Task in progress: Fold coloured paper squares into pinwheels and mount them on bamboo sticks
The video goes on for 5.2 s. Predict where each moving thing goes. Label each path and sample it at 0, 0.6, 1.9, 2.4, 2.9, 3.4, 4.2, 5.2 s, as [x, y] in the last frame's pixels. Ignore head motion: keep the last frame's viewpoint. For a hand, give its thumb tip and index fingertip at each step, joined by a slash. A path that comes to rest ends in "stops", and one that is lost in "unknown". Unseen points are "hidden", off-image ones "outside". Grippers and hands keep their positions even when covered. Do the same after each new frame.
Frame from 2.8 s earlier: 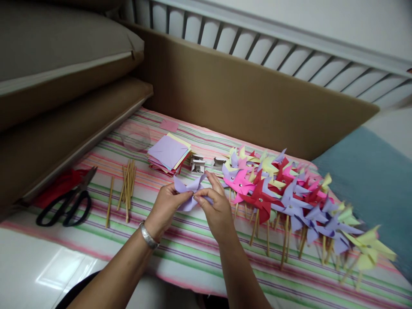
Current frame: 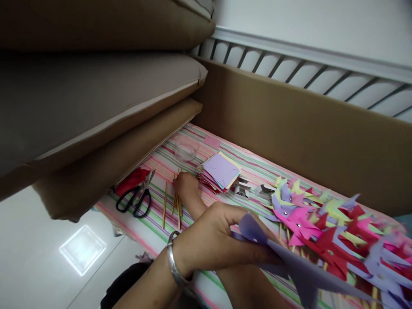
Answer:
purple paper pinwheel: [293, 262] [224, 201] [229, 201] [274, 242] [273, 239] [270, 236] [267, 233] [266, 232]
bamboo stick: hidden hidden [244, 209] [269, 221] [267, 222] [267, 225] [263, 222] [257, 218]
left hand: [283, 259]/[285, 253] [225, 202]/[223, 195] [231, 203]/[227, 197] [276, 236]/[283, 239] [273, 231]/[277, 233] [268, 226]/[272, 227] [265, 225]/[269, 227] [262, 223]/[268, 225]
right hand: [177, 177]/[177, 182] [205, 180]/[200, 181] [254, 217]/[245, 211] [276, 228]/[268, 223] [272, 229]/[269, 225] [271, 230]/[267, 225] [266, 232]/[265, 225] [265, 233]/[263, 224]

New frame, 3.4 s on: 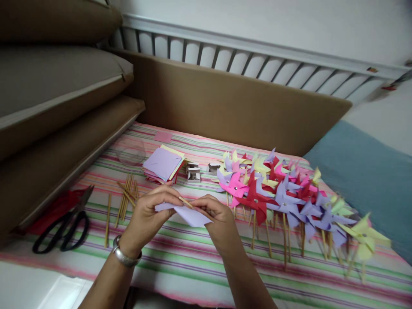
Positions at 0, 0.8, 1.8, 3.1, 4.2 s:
purple paper pinwheel: [187, 214] [186, 212] [185, 211] [159, 186] [165, 178]
left hand: [181, 206]/[184, 206] [181, 206]/[183, 207] [179, 205]/[180, 206] [160, 186]/[154, 175] [157, 185]/[157, 190]
right hand: [192, 207]/[189, 204] [189, 211]/[186, 205] [191, 211]/[185, 205] [199, 208]/[196, 209] [199, 205]/[198, 208]

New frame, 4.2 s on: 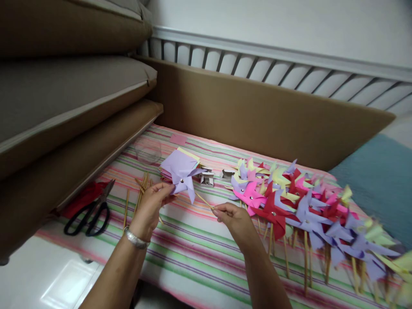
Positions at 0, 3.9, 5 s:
purple paper pinwheel: [182, 179] [354, 237] hidden
bamboo stick: [205, 201] [389, 305] hidden
right hand: [213, 209]/[213, 212] outside/[366, 298] unknown

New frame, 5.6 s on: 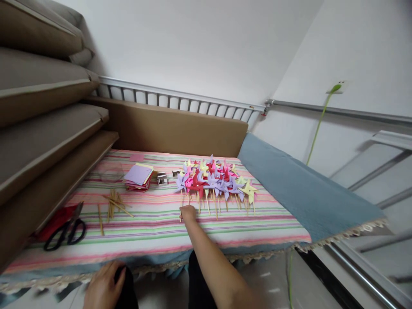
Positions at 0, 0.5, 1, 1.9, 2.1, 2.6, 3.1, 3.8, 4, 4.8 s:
bamboo stick: [181, 207] [181, 207] [176, 213] stops
slit purple paper square: [138, 174] [138, 174] [138, 174] [138, 174] [138, 174] [138, 176] [139, 176] [139, 176] [139, 176] [153, 185]
left hand: [125, 269]/[125, 265] [123, 270]/[124, 268] [141, 212]/[145, 211] [127, 189]/[129, 188] [115, 189]/[116, 188] [117, 189]/[119, 188] [119, 189]/[120, 188] [125, 187]/[127, 187] [127, 187]/[128, 187] [148, 185]/[149, 183]

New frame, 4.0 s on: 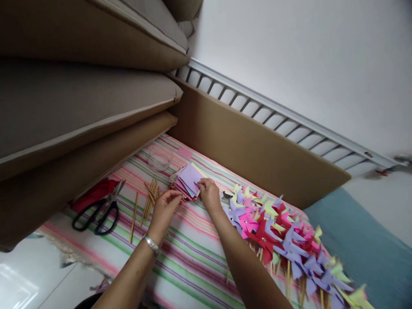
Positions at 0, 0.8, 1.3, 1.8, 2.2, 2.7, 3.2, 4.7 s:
slit purple paper square: [191, 179] [210, 206] [209, 207] [201, 206] [215, 207] [211, 212] [206, 211] [210, 221]
left hand: [183, 195]/[183, 194] [207, 205]/[207, 201] [206, 206]/[208, 201] [199, 205]/[201, 200] [205, 207]/[207, 204] [204, 209]/[208, 206] [199, 206]/[201, 203] [213, 223]/[207, 214]
right hand: [201, 183]/[197, 184] [217, 223]/[213, 219] [221, 228]/[215, 225] [221, 219]/[217, 215] [229, 218]/[227, 215] [218, 229]/[212, 220] [212, 231]/[209, 229] [222, 222]/[222, 216]

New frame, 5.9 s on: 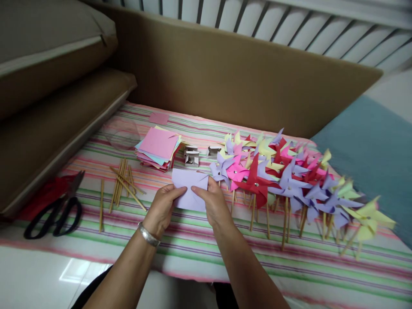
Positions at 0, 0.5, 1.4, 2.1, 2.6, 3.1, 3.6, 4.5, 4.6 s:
slit purple paper square: [190, 190] [168, 182] [180, 187] [188, 197] [194, 197] [194, 190] [175, 185] [179, 186] [180, 186]
left hand: [189, 187]/[189, 185] [167, 178]/[165, 180] [183, 189]/[181, 192] [186, 200]/[185, 201] [186, 191]/[187, 189] [194, 190]/[196, 188] [176, 182]/[175, 180] [179, 184]/[178, 181] [181, 184]/[180, 181]
right hand: [194, 185]/[197, 174] [185, 202]/[173, 189] [185, 193]/[184, 194] [191, 194]/[193, 174] [192, 196]/[194, 174] [196, 186]/[201, 171] [193, 187]/[194, 170] [194, 183]/[195, 177] [191, 185]/[192, 180]

